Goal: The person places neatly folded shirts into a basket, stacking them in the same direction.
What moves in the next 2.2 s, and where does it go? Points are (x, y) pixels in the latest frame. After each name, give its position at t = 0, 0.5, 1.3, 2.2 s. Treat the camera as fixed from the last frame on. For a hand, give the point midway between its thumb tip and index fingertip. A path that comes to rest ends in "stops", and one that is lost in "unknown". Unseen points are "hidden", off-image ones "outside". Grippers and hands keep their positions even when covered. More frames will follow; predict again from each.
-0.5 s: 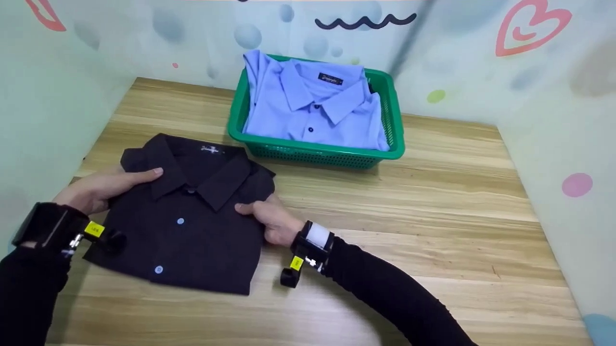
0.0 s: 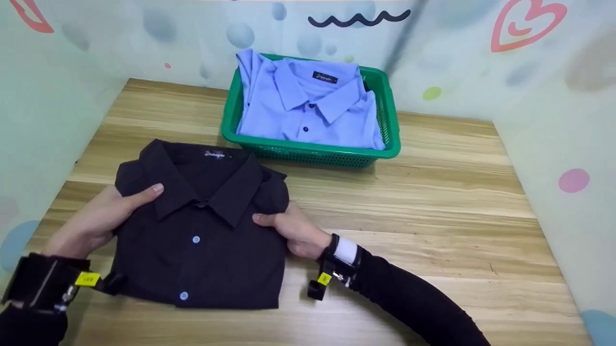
folded black collared shirt: (199, 229) (242, 235) (281, 216) (292, 198)
left hand: (161, 178) (195, 185) (225, 168) (228, 162)
right hand: (251, 206) (294, 207) (329, 187) (346, 171)

